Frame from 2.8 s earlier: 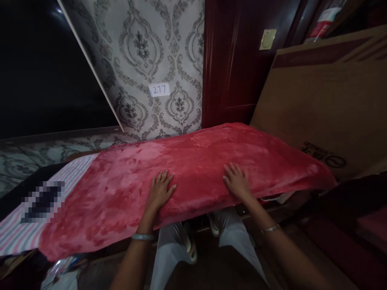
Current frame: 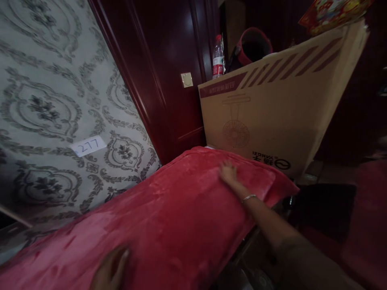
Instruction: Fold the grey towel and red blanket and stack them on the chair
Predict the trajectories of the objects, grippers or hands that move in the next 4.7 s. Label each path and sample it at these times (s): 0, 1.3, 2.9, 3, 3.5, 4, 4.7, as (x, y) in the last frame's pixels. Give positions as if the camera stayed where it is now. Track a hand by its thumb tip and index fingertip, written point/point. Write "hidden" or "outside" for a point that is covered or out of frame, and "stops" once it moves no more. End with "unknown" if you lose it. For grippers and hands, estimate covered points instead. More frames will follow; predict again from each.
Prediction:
right hand: (220, 170)/(220, 164) (196, 173)/(196, 167) (203, 176)/(202, 171) stops

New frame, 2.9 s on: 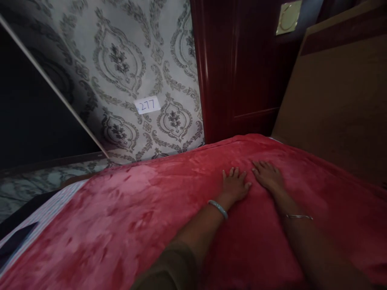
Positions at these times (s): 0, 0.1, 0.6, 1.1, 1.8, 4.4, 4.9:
red plush blanket: (212, 209) (212, 209) (212, 209) (212, 209) (212, 209) (212, 209) (199, 217)
left hand: (254, 182)/(248, 171) (242, 182)/(236, 173) (103, 211)/(107, 204) (103, 214)/(101, 207) (141, 205)/(140, 195) (69, 218)/(71, 214) (94, 211)/(98, 211)

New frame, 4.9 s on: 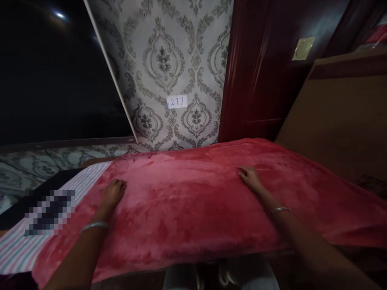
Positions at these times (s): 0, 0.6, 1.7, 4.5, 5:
red plush blanket: (212, 200) (209, 202) (210, 209) (218, 215) (220, 220)
left hand: (124, 185)/(125, 186) (119, 175)/(122, 176) (105, 168)/(101, 174) (93, 248)/(93, 246) (106, 222)/(107, 222)
right hand: (241, 173)/(237, 168) (237, 174)/(234, 171) (223, 171)/(219, 168) unknown

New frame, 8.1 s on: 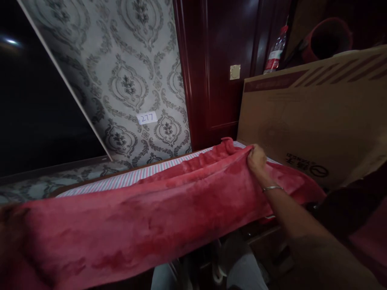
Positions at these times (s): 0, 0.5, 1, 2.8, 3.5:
red plush blanket: (184, 205) (174, 164) (185, 181) (192, 190) (199, 189)
right hand: (254, 151)/(248, 149) (292, 103)/(276, 96) (234, 110)/(237, 112) (204, 176)/(201, 171) (208, 217)/(204, 204)

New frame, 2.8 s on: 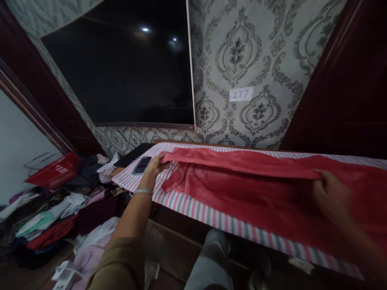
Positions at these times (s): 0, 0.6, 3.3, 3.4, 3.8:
red plush blanket: (287, 189) (297, 193) (295, 188) (292, 180) hidden
left hand: (170, 155)/(170, 158) (179, 190)/(175, 191) unknown
right hand: (311, 181)/(303, 173) (292, 228)/(287, 211) (322, 210)/(305, 198) (350, 195)/(335, 181) unknown

